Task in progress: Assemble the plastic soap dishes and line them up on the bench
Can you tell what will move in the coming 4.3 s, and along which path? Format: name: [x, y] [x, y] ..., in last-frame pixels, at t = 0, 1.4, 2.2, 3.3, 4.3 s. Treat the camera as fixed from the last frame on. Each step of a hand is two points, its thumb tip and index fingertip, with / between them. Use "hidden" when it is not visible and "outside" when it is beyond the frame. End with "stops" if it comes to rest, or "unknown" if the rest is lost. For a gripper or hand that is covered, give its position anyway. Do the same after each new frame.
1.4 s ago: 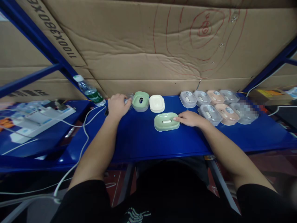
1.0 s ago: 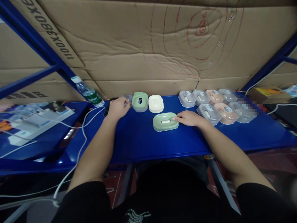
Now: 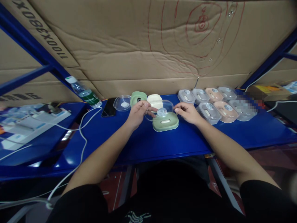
green soap dish with cream base: [165, 122] [166, 122] [166, 122] [171, 122] [173, 103]
clear plastic lid: [160, 110] [167, 118] [166, 119] [172, 119] [173, 100]
left hand: [148, 102]/[149, 106] [160, 129]/[159, 115] [158, 128]/[158, 114] [163, 130]/[165, 117] [158, 119]/[157, 110]
right hand: [174, 109]/[173, 110] [171, 110]/[179, 118] [171, 112]/[179, 117] [175, 108]/[178, 109] [179, 108]/[174, 104]

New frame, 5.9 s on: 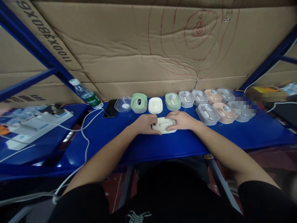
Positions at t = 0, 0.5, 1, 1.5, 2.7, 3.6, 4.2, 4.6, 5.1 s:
green slotted soap tray: [139, 102] [139, 102] [139, 98] [159, 102] [165, 122] [163, 120] stops
left hand: [161, 133]/[154, 126] [141, 109]/[138, 107] [139, 107]/[134, 104] [147, 106]/[145, 108] [157, 135]/[159, 119] [156, 133]/[159, 114] stops
right hand: [167, 131]/[164, 120] [167, 126]/[165, 118] [169, 122]/[167, 116] [170, 115]/[172, 95] [175, 135]/[169, 115] [173, 131]/[167, 113] [172, 131]/[166, 112] stops

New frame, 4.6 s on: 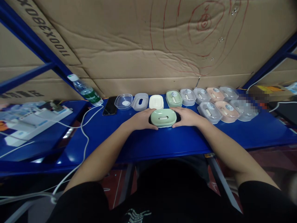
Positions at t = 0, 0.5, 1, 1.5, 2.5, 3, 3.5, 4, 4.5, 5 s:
left hand: [158, 130]/[158, 111] [158, 130]/[159, 110] [157, 129]/[159, 111] [158, 128]/[159, 111] [157, 128]/[159, 111] [157, 129]/[159, 112] [157, 131]/[159, 112] [152, 121]/[152, 106] [129, 106]/[127, 106] [124, 97]/[122, 99]

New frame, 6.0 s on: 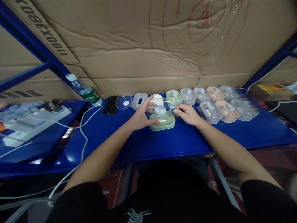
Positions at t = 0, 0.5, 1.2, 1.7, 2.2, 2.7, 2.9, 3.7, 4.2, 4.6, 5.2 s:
green slotted soap tray: [162, 121] [162, 121] [162, 121] [164, 122] [174, 121] [181, 122] [182, 120] [192, 116] [194, 113] stops
clear plastic lid: [161, 108] [162, 115] [162, 118] [164, 119] [174, 118] [181, 118] [182, 117] [191, 113] [193, 112] stops
cream soap dish base: [157, 101] [157, 101] [157, 101] [157, 101] [157, 101] [157, 101] [156, 103] [159, 109] [160, 116] [159, 120] [156, 121]
left hand: [160, 121]/[155, 97] [158, 128]/[157, 111] [158, 129]/[158, 115] [158, 124]/[161, 115] [168, 127]/[165, 122] [162, 125]/[163, 116] [160, 122]/[160, 111] [159, 120]/[155, 117] [158, 119]/[149, 121] [156, 125]/[147, 122] [131, 103]/[131, 102]
right hand: [172, 111]/[177, 116] [171, 113]/[177, 119] [170, 115]/[177, 121] [173, 113]/[180, 116] [173, 111]/[175, 106] [177, 119]/[174, 117] [177, 121]/[175, 114] [186, 116]/[186, 117] [175, 118]/[174, 113] [169, 126]/[167, 122] [167, 127]/[164, 125]

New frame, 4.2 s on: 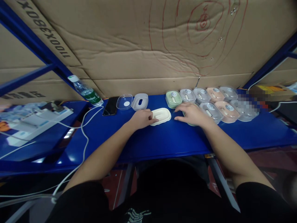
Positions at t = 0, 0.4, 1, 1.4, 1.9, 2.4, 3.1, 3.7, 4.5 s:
cream soap dish base: [160, 116] [159, 120] [156, 121] [155, 122] [155, 122] [155, 126] [155, 126] [156, 129] [156, 124]
gray slotted soap tray: [140, 102] [140, 102] [140, 102] [140, 102] [142, 101] [159, 109] [155, 117] [155, 121] [157, 117]
left hand: [158, 120]/[149, 121] [156, 125]/[148, 123] [132, 103]/[131, 102] [131, 104]/[130, 104] [141, 105]/[139, 107] [145, 102]/[145, 104] [148, 129]/[150, 116] [147, 133]/[148, 120] [155, 128]/[153, 107]
right hand: [175, 118]/[174, 114] [169, 126]/[167, 123] [167, 127]/[164, 125] [167, 126]/[163, 123] [166, 124]/[161, 117] [168, 117]/[171, 94] [166, 125]/[165, 104] [166, 128]/[161, 111] [167, 124]/[161, 112]

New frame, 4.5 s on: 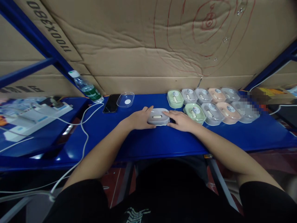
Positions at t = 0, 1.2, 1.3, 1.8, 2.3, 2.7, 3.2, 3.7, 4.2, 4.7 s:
gray slotted soap tray: [158, 116] [156, 118] [156, 118] [156, 118] [156, 118] [156, 118] [156, 118] [161, 117] [172, 119] [177, 118]
clear plastic lid: [126, 100] [140, 99] [147, 97] [157, 105] [156, 111] [156, 114] [156, 115] [161, 115] [174, 115] [180, 115]
left hand: [155, 127]/[154, 106] [138, 98]/[135, 100] [139, 95]/[136, 98] [150, 106]/[151, 95] [153, 124]/[152, 106] [150, 125]/[152, 110] [150, 126]/[152, 111] [155, 122]/[154, 114] [164, 135]/[163, 124] [165, 137]/[167, 120]
right hand: [167, 124]/[162, 111] [166, 125]/[166, 103] [166, 123]/[167, 102] [169, 115]/[173, 95] [166, 119]/[166, 101] [165, 122]/[164, 107] [165, 124]/[164, 108] [172, 120]/[163, 112] [174, 113]/[172, 109] [182, 110]/[175, 107]

